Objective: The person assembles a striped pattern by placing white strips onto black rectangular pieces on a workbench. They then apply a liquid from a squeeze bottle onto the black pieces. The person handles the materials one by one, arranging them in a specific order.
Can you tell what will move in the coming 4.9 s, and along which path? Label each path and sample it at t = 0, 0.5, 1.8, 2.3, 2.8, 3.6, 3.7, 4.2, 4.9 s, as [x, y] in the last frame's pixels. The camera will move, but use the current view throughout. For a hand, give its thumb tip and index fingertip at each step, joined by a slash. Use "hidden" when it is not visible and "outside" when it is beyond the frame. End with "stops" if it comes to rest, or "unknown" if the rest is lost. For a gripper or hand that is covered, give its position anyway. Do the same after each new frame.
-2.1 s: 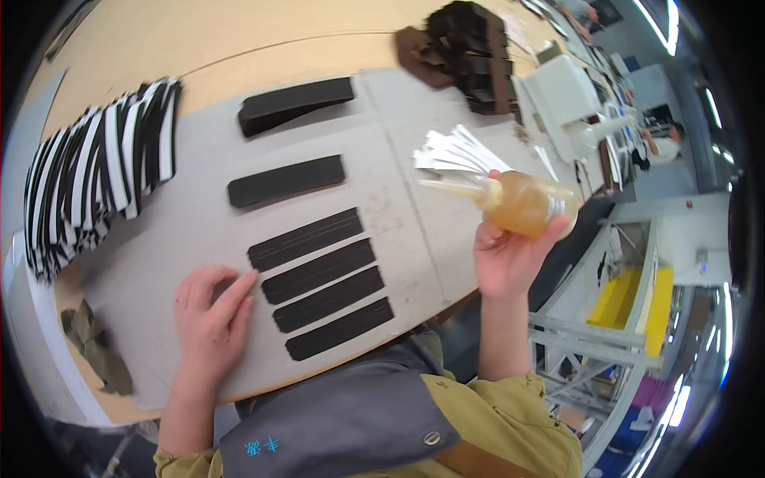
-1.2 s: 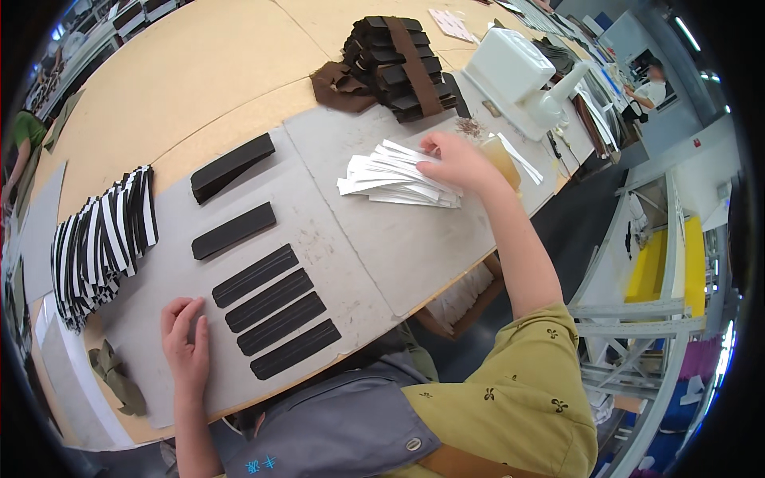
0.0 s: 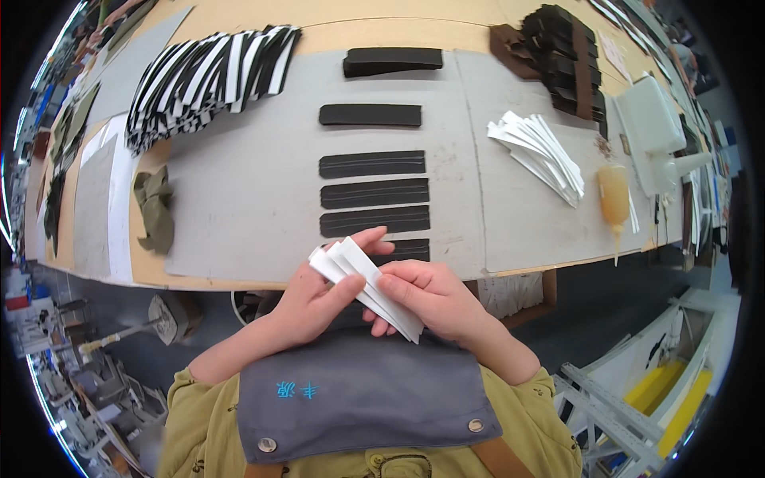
small bunch of white strips: [365, 287] [283, 273] [283, 289] [283, 287] [283, 286] [309, 299] [315, 302] [372, 278] [373, 279]
white strip: hidden [363, 277] [354, 260] [354, 260] [375, 258] [374, 256] [374, 256] [381, 254] [381, 256]
left hand: [361, 273]/[379, 233] [306, 268]/[326, 257] [311, 289]/[329, 272] [314, 281]/[327, 265] [316, 278]/[326, 262] [313, 284]/[323, 267] [316, 286]/[328, 269] [359, 284]/[390, 253] [361, 281]/[393, 259]
right hand: [379, 277]/[357, 289] [382, 291]/[372, 289] [359, 261]/[371, 261] [359, 260]/[371, 260] [393, 256]/[410, 258] [402, 239]/[428, 231] [421, 237]/[447, 231] [432, 281]/[440, 273] [429, 283]/[433, 272]

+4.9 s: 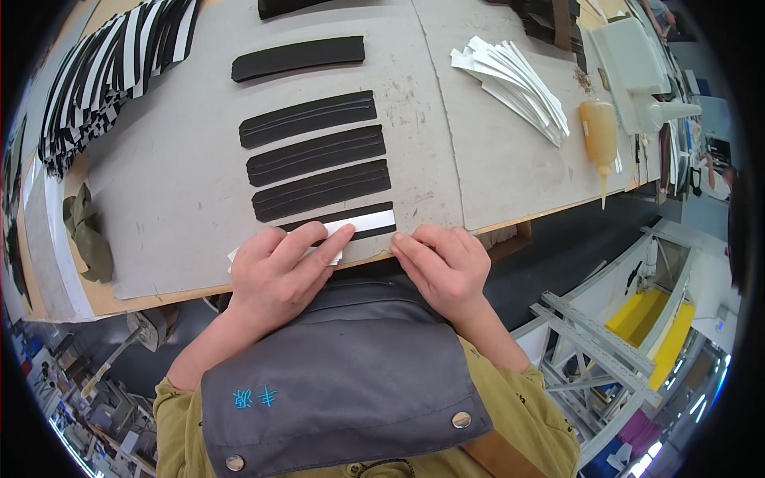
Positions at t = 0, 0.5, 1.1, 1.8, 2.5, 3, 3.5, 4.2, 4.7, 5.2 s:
small bunch of white strips: [331, 257] [280, 300] [279, 290] [239, 299] [301, 279] [306, 278] [307, 273] [310, 274] [256, 261] [279, 287]
white strip: hidden hidden hidden hidden hidden hidden hidden hidden [339, 364] [348, 323]
left hand: [318, 259]/[350, 230] [266, 289]/[283, 263] [269, 287]/[276, 257] [224, 282]/[264, 286] [295, 296]/[318, 291] [295, 291]/[321, 285] [302, 294]/[325, 285] [300, 290]/[326, 279] [271, 279]/[280, 275] [297, 293]/[299, 278]
right hand: [398, 249]/[400, 239] [359, 270]/[357, 248] [309, 292]/[287, 242] [310, 287]/[284, 246] [313, 289]/[312, 272] [318, 293]/[326, 283] [318, 288]/[320, 275] [323, 287]/[314, 284] [370, 321]/[369, 314] [307, 305]/[303, 276]

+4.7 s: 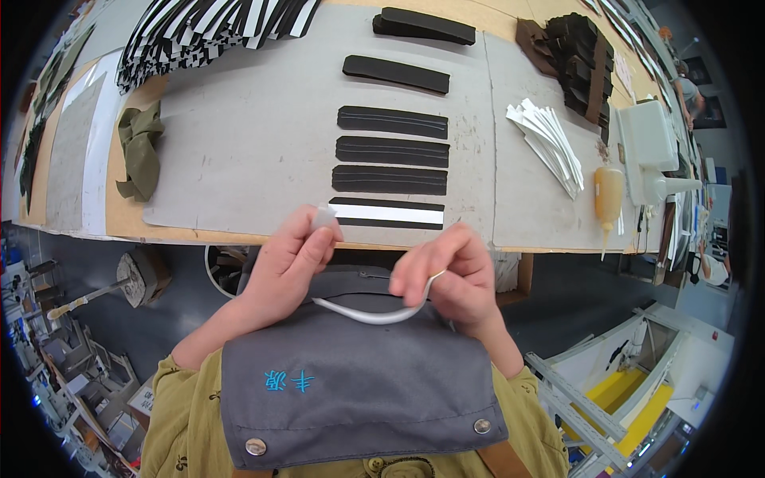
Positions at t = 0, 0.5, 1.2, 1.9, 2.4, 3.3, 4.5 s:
small bunch of white strips: [323, 220] [336, 249] [332, 223] [332, 220] [329, 219] [344, 234] [355, 204]
white strip: [385, 318] [390, 293] [379, 193] [379, 190] [389, 189] [389, 188] [399, 188]
left hand: [333, 238]/[338, 239] [351, 257]/[356, 246] [311, 224]/[340, 197] [314, 228]/[340, 191] [309, 228]/[337, 190] [323, 231]/[355, 201] [390, 229]/[414, 192]
right hand: [426, 279]/[428, 272] [363, 266]/[365, 241] [364, 186]/[376, 189] [361, 183]/[375, 185] [412, 183]/[425, 188] [450, 187]/[466, 186] [435, 227]/[439, 203]

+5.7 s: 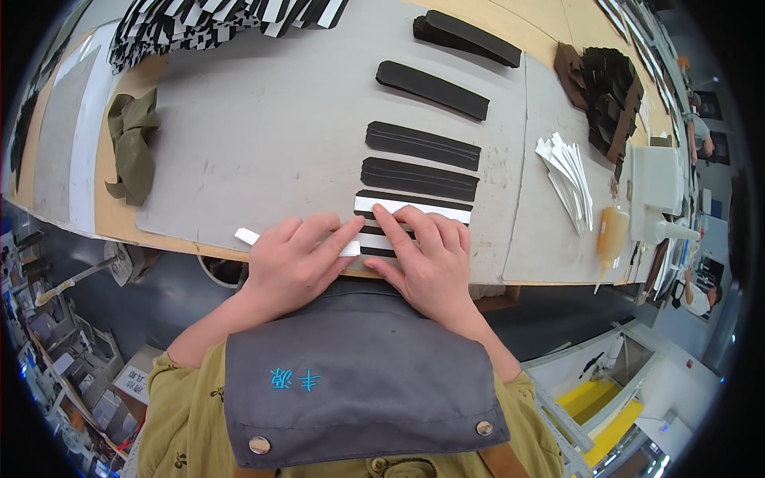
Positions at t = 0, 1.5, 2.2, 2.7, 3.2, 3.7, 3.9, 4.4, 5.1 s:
small bunch of white strips: [299, 244] [392, 258] [390, 258] [392, 265] [391, 298] hidden hidden hidden hidden
white strip: hidden hidden hidden hidden hidden [388, 349] [393, 301] [415, 233] [410, 182]
white strip: hidden hidden hidden hidden hidden [339, 266] [360, 278] [346, 241] [295, 215]
left hand: [340, 256]/[357, 223] [385, 271]/[386, 284] [386, 263]/[401, 276] [383, 264]/[397, 286] [388, 290]/[402, 310] [376, 290]/[370, 277] [388, 303]/[384, 285] [350, 240]/[361, 226] [327, 222]/[363, 191]
right hand: [369, 260]/[382, 210] [396, 271]/[401, 252] [393, 274]/[405, 257] [396, 277]/[405, 269] [396, 309]/[409, 311] [416, 313]/[426, 293] [396, 299]/[407, 271] [413, 237]/[418, 233] [394, 178]/[406, 182]

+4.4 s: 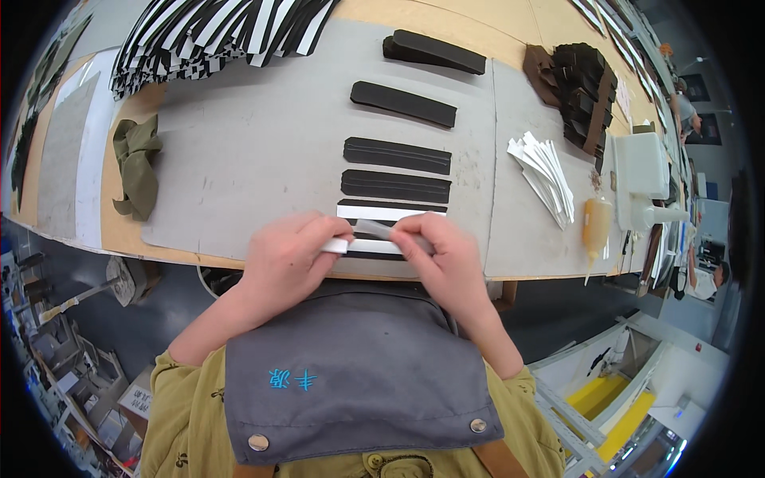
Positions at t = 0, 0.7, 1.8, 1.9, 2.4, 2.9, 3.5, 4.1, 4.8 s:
white strip: [392, 234] [390, 194] [391, 192] [391, 192] [390, 192] [393, 190] [386, 191] [389, 198] [389, 198]
white strip: [332, 246] [286, 226] [284, 222] [285, 221] [284, 220] [336, 206] [301, 211] [356, 235] [376, 207]
left hand: [336, 245]/[345, 232] [316, 232]/[346, 201] [328, 221]/[344, 191] [328, 220]/[343, 191] [326, 219]/[342, 190] [384, 226]/[409, 195] [347, 222]/[366, 186] [360, 213]/[408, 186] [347, 193]/[366, 193]
right hand: [391, 238]/[396, 235] [373, 188]/[385, 190] [409, 191]/[424, 197] [409, 191]/[424, 197] [413, 188]/[430, 187] [439, 227]/[451, 213] [422, 231]/[442, 196] [368, 256]/[363, 223] [391, 204]/[385, 215]

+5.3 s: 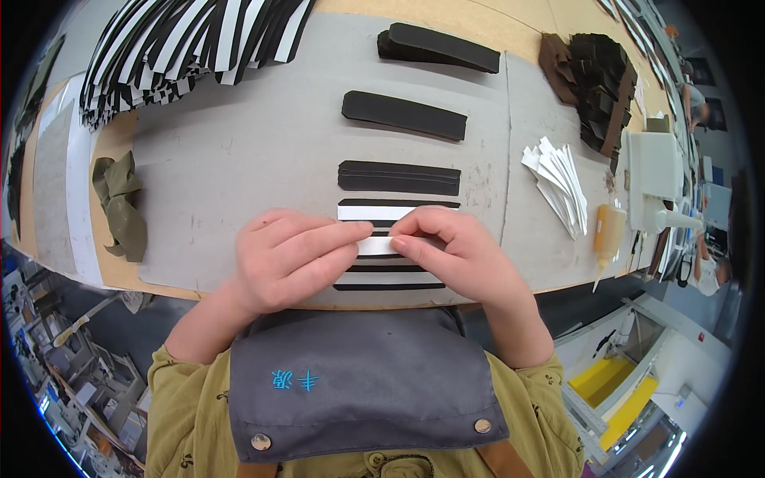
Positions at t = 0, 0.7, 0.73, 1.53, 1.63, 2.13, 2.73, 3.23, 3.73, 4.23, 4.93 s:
white strip: [378, 246] [393, 190] [392, 189] [389, 183] [388, 182] [396, 180] [395, 180] [404, 177] [410, 179] [393, 178] [398, 179]
left hand: [334, 251]/[354, 247] [323, 217]/[338, 198] [323, 217]/[339, 197] [324, 214]/[340, 189] [324, 213]/[340, 186] [320, 212]/[338, 181] [319, 211]/[335, 180] [362, 220]/[391, 185] [399, 222]/[426, 187] [319, 214]/[332, 176] [326, 226]/[342, 191]
right hand: [393, 242]/[392, 247] [393, 187]/[400, 189] [389, 185]/[396, 187] unknown

